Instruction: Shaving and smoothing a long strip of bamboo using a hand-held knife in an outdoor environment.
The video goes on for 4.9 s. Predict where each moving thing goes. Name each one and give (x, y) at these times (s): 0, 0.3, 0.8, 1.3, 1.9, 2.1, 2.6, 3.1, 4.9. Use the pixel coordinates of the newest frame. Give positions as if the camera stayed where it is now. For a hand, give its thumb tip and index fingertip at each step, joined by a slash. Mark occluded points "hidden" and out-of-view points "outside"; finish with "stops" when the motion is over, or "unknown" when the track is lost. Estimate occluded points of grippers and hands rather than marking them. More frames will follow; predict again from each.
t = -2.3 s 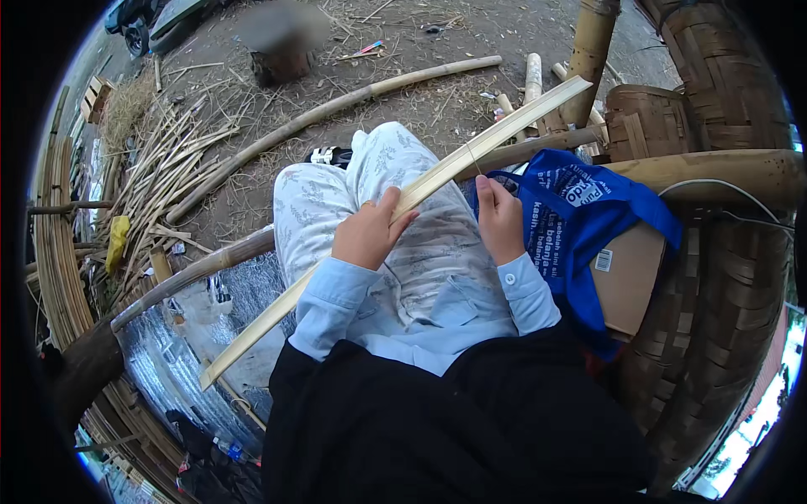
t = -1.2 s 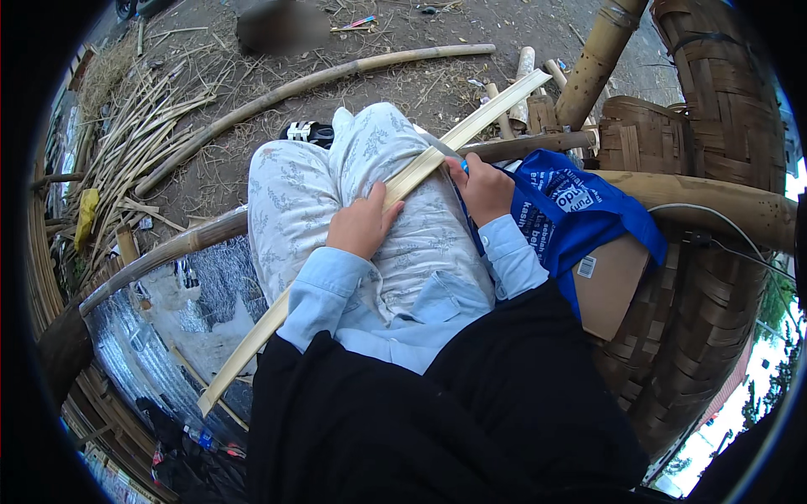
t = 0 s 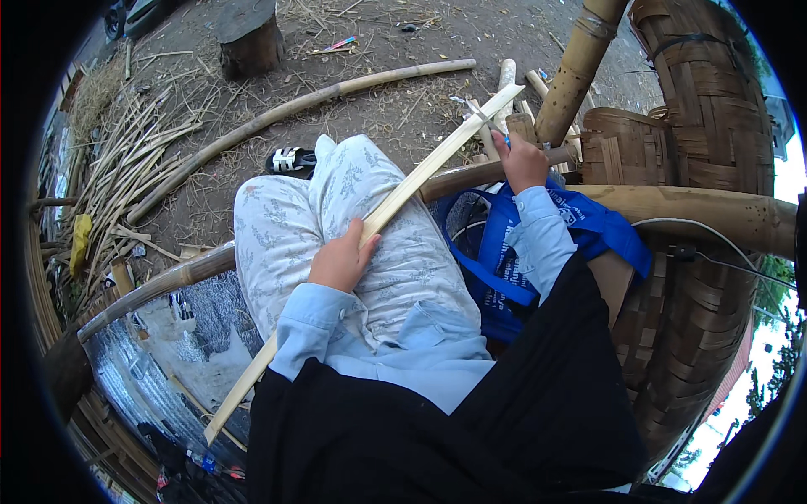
small blue-handled knife: (493, 127) (510, 115) (482, 127) (526, 112) (447, 153) (429, 166) (442, 174) (411, 194) (420, 192)
left hand: (372, 237)/(355, 230) (372, 240)/(356, 233) (364, 240)/(350, 234) (364, 238)/(353, 233) (378, 233)/(360, 226) (376, 229)/(358, 221) (390, 229)/(369, 217) (384, 229)/(365, 220) (369, 235)/(352, 230)
right hand: (492, 136)/(509, 147) (509, 121)/(525, 136) (492, 124)/(509, 138) (522, 111)/(532, 129) (455, 161)/(446, 189) (433, 166)/(426, 195) (448, 169)/(433, 189) (408, 194)/(420, 207) (427, 188)/(448, 196)

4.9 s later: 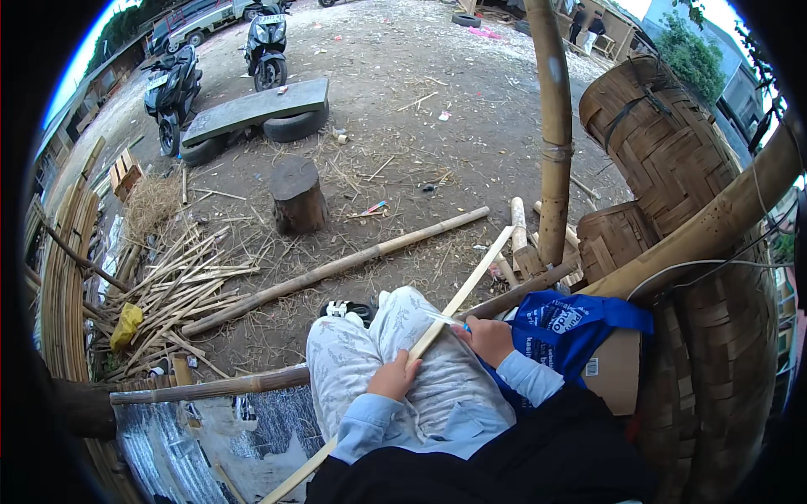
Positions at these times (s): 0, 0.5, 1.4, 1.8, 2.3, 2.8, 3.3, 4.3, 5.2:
small blue-handled knife: (456, 324) (451, 320) (468, 307) (483, 281) (457, 313) (456, 319) (513, 257) (527, 244) (431, 354)
right hand: (461, 320)/(479, 324) (453, 321)/(471, 325) (468, 309)/(482, 312) (484, 285)/(492, 295) (453, 323)/(471, 327) (453, 327)/(473, 329) (512, 258)/(523, 272) (527, 246)/(532, 263) (430, 359)/(453, 363)

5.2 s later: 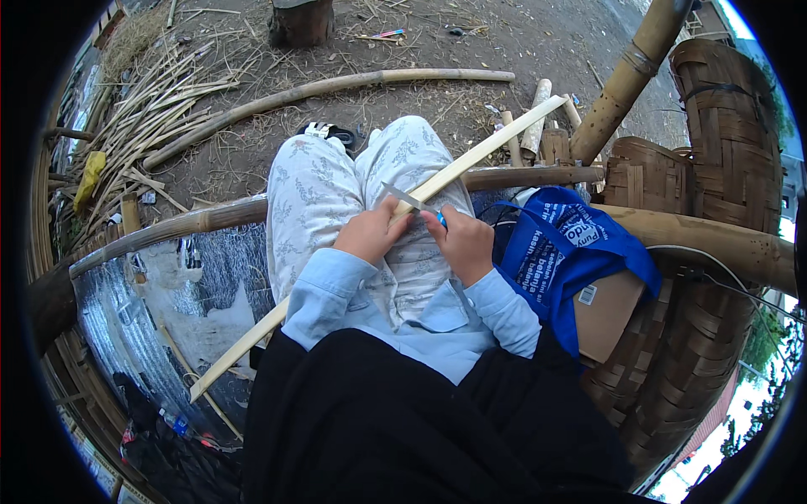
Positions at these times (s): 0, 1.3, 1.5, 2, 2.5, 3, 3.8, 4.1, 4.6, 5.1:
small blue-handled knife: (426, 209) (443, 204) (527, 162) (425, 214) (461, 183) (436, 208) (445, 207) (469, 179) (461, 183) (448, 184)
right hand: (424, 216)/(448, 228) (437, 211)/(464, 216) (520, 155)/(529, 177) (429, 217)/(446, 235) (464, 190)/(480, 211) (432, 215)/(456, 230) (437, 216)/(461, 226) (462, 189)/(484, 205) (455, 194)/(475, 209) (449, 192)/(465, 207)

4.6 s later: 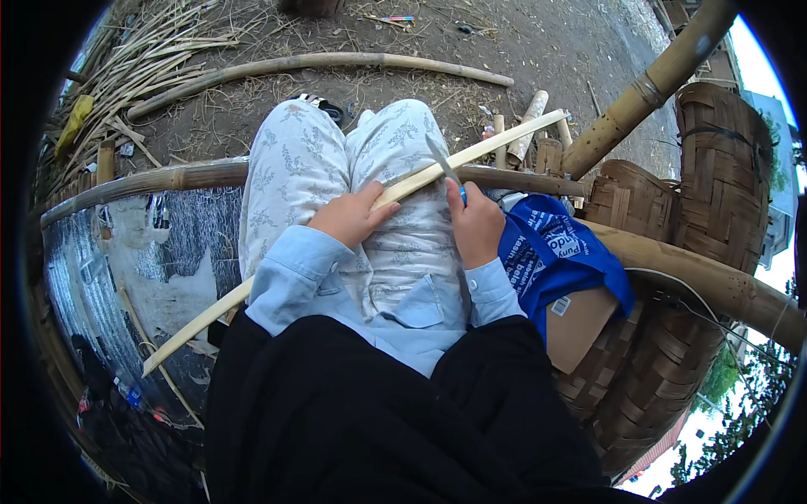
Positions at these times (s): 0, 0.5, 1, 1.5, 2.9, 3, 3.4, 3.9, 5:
small blue-handled knife: (453, 176) (439, 175) (454, 183) (510, 159) (535, 133) (495, 137) (494, 150) (515, 121) (532, 143)
left hand: (397, 206)/(379, 200) (393, 206)/(376, 199) (395, 205)/(379, 197) (396, 205)/(376, 199) (389, 206)/(371, 198) (382, 205)/(367, 199) (381, 201)/(366, 201) (381, 198)/(368, 199) (375, 195)/(363, 201)
right hand: (446, 186)/(463, 205) (440, 183)/(452, 201) (447, 196)/(458, 215) (508, 165)/(511, 169) (532, 142)/(533, 149) (497, 146)/(502, 151) (502, 153)/(505, 156) (519, 131)/(525, 136) (528, 151)/(532, 160)

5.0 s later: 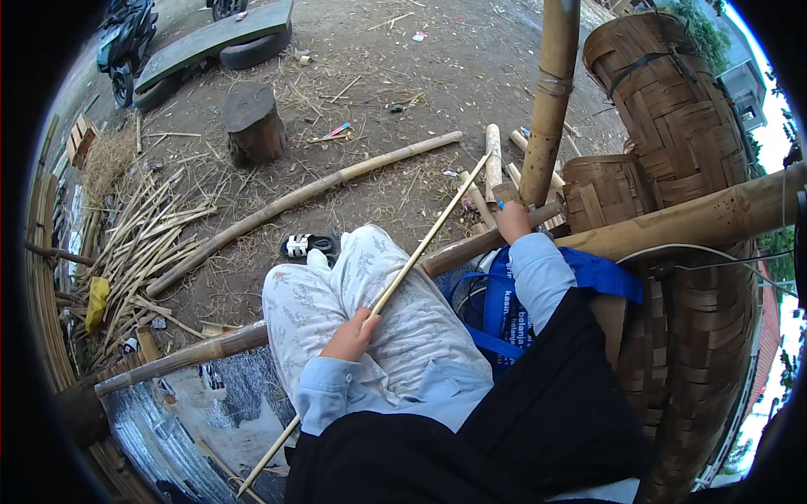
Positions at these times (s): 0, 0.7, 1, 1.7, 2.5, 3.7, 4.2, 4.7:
long pale bamboo strip: (376, 310) (396, 301) (402, 303) (395, 305) (396, 285) (386, 295) stops
small blue-handled knife: (496, 198) hidden hidden hidden (408, 269) (395, 286) (428, 245) (441, 231)
left hand: (376, 317)/(372, 322) (405, 311)/(389, 305) (409, 314)/(395, 300) (403, 316)/(387, 301) (403, 291)/(382, 282) (394, 303)/(375, 301) stops
right hand: (495, 208)/(503, 213) (501, 203)/(507, 209) (493, 206)/(500, 211) (526, 207)/(515, 218) (411, 271)/(427, 280) (394, 288)/(412, 291) (427, 251)/(442, 260) (441, 229)/(456, 242)

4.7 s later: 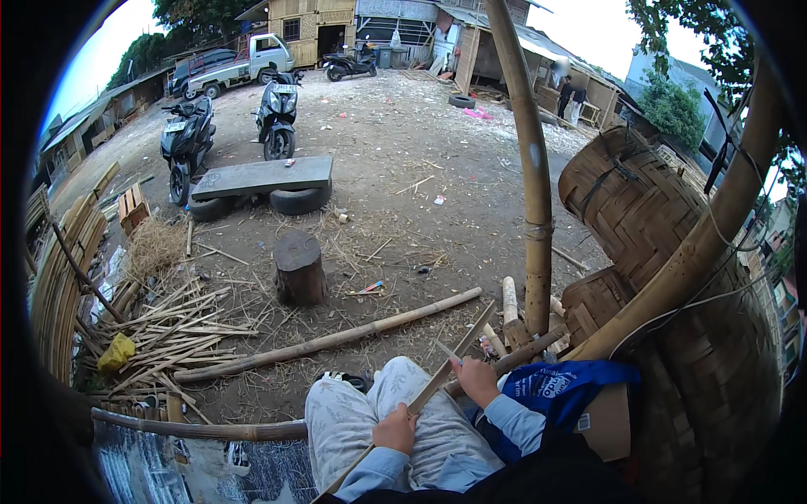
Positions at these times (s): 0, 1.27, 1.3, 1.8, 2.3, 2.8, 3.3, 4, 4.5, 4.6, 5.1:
small blue-handled knife: (455, 359) (454, 355) (459, 346) (456, 358) (471, 345) (468, 343) (458, 357) (467, 348) (450, 364) (448, 364) (450, 375)
right hand: (455, 357)/(469, 368) (462, 352)/(475, 359) (463, 352)/(476, 359) (458, 360)/(473, 368) (474, 348)/(485, 357) (472, 344)/(482, 356) (461, 360)/(475, 370) (468, 350)/(483, 360) (451, 367)/(469, 371) (448, 367)/(467, 370) (448, 379)/(465, 384)

